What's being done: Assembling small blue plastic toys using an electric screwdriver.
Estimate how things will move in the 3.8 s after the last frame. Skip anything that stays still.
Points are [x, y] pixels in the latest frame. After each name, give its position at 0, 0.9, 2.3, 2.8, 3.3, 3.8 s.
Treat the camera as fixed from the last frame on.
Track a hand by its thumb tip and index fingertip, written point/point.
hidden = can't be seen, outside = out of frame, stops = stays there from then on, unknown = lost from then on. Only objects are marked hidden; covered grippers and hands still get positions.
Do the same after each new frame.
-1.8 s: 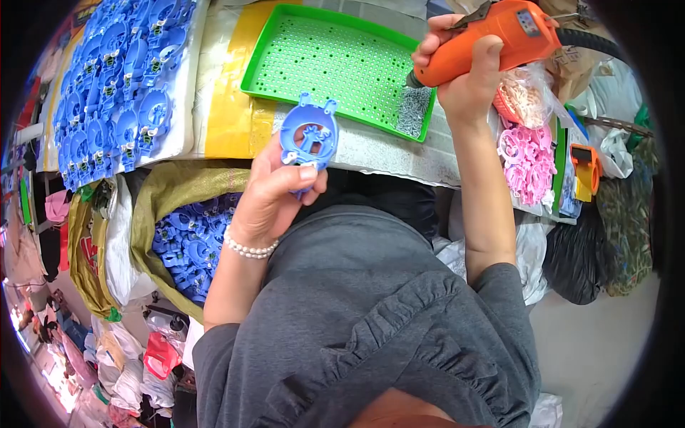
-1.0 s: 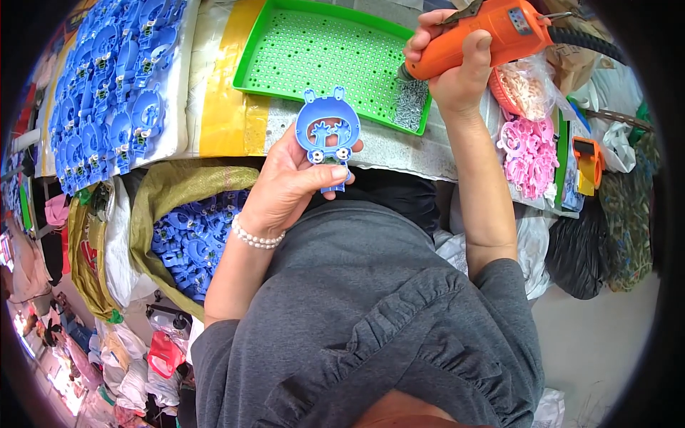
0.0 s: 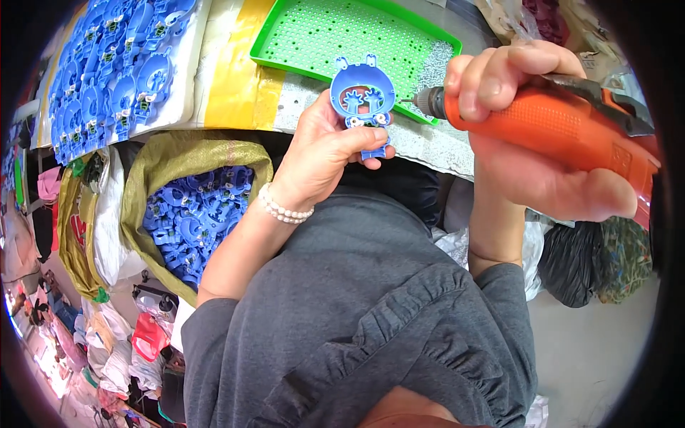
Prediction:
orange electric screwdriver: [546, 123] [524, 142] [520, 152] [521, 149] [522, 151] [522, 158]
blue plastic toy shell: [363, 101] [362, 104] hidden [355, 111] [348, 107] [354, 111]
right hand: [620, 263]/[523, 51] [592, 248]/[470, 74] [593, 265]/[493, 79] [590, 255]/[490, 78] [590, 252]/[491, 75] [587, 251]/[485, 84]

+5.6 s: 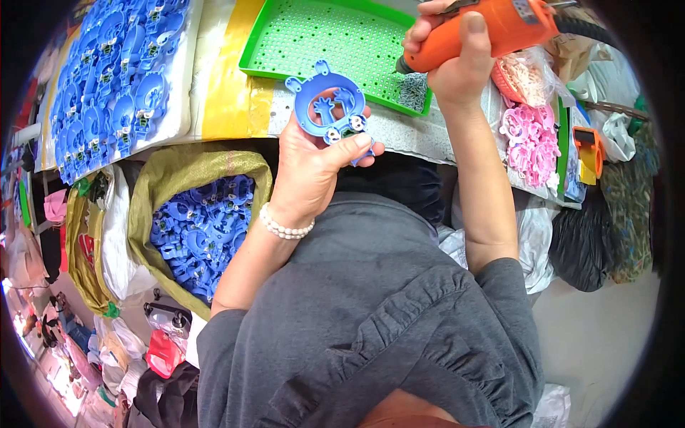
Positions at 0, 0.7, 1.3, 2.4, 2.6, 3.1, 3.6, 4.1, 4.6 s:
orange electric screwdriver: [478, 32] [473, 34] [507, 49] [486, 133] [477, 150] [504, 134] [494, 116] [497, 99] [497, 100]
blue plastic toy shell: [331, 111] [338, 116] [343, 117] [364, 112] [359, 114] [348, 109] [214, 202] hidden hidden
left hand: [366, 135]/[346, 91] [372, 141]/[355, 103] [375, 142]/[356, 111] [396, 140]/[374, 111] [393, 141]/[370, 112] [369, 142]/[341, 102] [224, 213]/[177, 187] [127, 137]/[115, 130] [138, 129]/[118, 122]
right hand: [481, 15]/[435, 5] [471, 18]/[434, 11] [544, 47]/[462, 6] [581, 227]/[433, 71] [560, 252]/[422, 102] [606, 220]/[513, 80] [566, 166]/[449, 58] [545, 127]/[449, 52] [533, 125]/[451, 57]

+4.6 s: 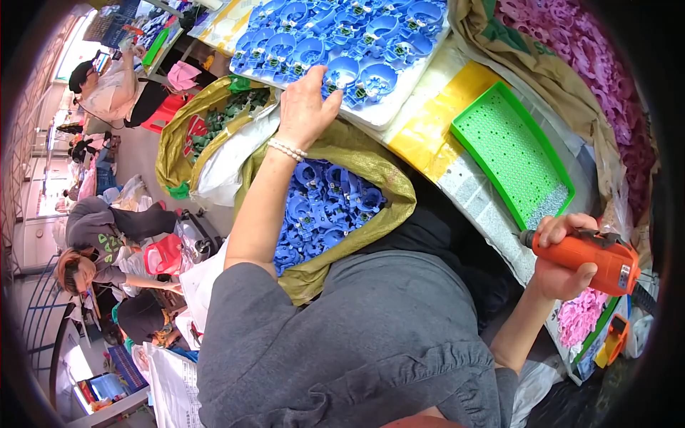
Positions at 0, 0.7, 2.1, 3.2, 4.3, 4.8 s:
orange electric screwdriver: [583, 256] [583, 243] [597, 207] [605, 221] [585, 266] [566, 289]
blue plastic toy shell: [340, 75] [331, 75] [484, 200] [491, 202] hidden [501, 200]
left hand: [340, 92]/[325, 71] [324, 95]/[310, 71] [464, 224]/[488, 192] [489, 232]/[488, 196] unknown
right hand: [593, 280]/[574, 215] [593, 263]/[572, 203] [599, 214]/[576, 174] [616, 233]/[591, 181] [592, 343]/[580, 219] [559, 349]/[559, 234]

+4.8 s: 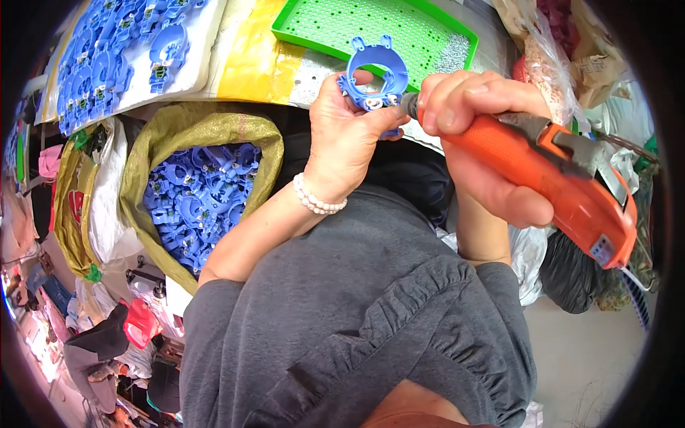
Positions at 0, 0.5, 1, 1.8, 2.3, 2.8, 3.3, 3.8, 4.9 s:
orange electric screwdriver: [530, 166] [572, 161] [560, 141] [538, 68] [515, 53] [515, 52] [571, 94] [543, 132] [533, 153]
blue plastic toy shell: [377, 81] [365, 76] [341, 73] [364, 90] [365, 92] [376, 92] [388, 92] [394, 88] [393, 79]
left hand: [400, 106]/[370, 77] [392, 103]/[373, 68] [328, 70]/[366, 62] [386, 118]/[366, 77] [383, 124]/[362, 81] unknown
right hand: [551, 250]/[480, 89] [617, 271]/[608, 121] [601, 227]/[556, 81] [543, 64]/[490, 25] [514, 43]/[473, 20] [537, 89]/[497, 41] [612, 153]/[539, 34] [611, 242]/[523, 46] [606, 252]/[559, 98]

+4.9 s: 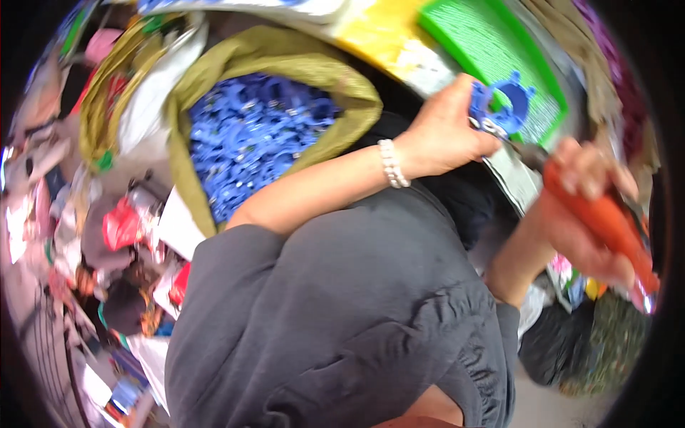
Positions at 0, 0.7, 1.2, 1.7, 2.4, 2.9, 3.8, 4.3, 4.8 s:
orange electric screwdriver: [594, 212] [599, 190] [604, 206] [623, 203] [601, 135] [598, 131] [612, 150] [598, 134] [598, 134]
blue plastic toy shell: outside outside outside outside [429, 63] [440, 85] [470, 108] stops
left hand: [492, 142]/[485, 105] [264, 86]/[229, 60] outside outside [409, 88]/[411, 57] [439, 115]/[443, 89] [474, 141]/[475, 111] stops
right hand: [616, 308]/[626, 181] [617, 260]/[600, 136] [615, 256]/[598, 151] [636, 250]/[614, 145] [611, 146]/[587, 95] [605, 130]/[579, 95] [628, 160]/[598, 105] [608, 131]/[585, 99] [607, 131]/[584, 98]

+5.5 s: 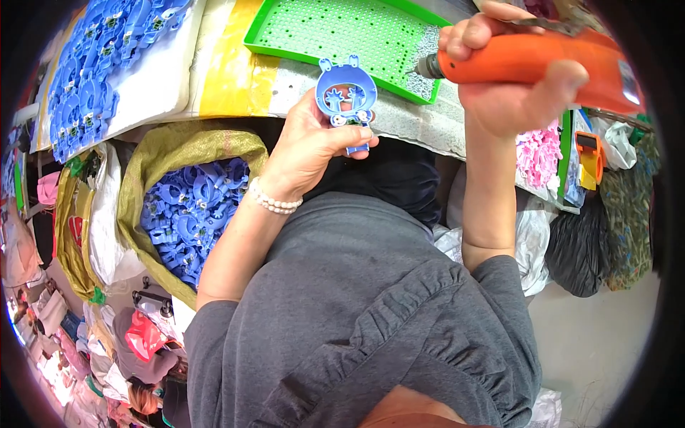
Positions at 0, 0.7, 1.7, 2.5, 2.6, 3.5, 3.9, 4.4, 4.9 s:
orange electric screwdriver: [538, 61] [515, 89] [542, 76] [483, 28] [481, 28] [498, 91] [488, 86] [479, 112] [504, 108]
blue plastic toy shell: [346, 102] [347, 97] [344, 98] [338, 92] [338, 92] [359, 89] [361, 86] [369, 80] [196, 163]
left hand: [370, 131]/[360, 98] [374, 128]/[366, 95] [374, 127]/[361, 92] [366, 120]/[350, 86] [367, 120]/[350, 86] [387, 119]/[368, 93] [391, 121]/[371, 92] [387, 120]/[368, 82] [220, 184]/[199, 155]
right hand: [590, 85]/[496, 14] [596, 171]/[463, 27] [594, 133]/[499, 19] [491, 23]/[433, 6] [488, 22]/[431, 8] [610, 219]/[474, 10] [576, 186]/[432, 22] [578, 198]/[465, 39] [584, 183]/[479, 41]

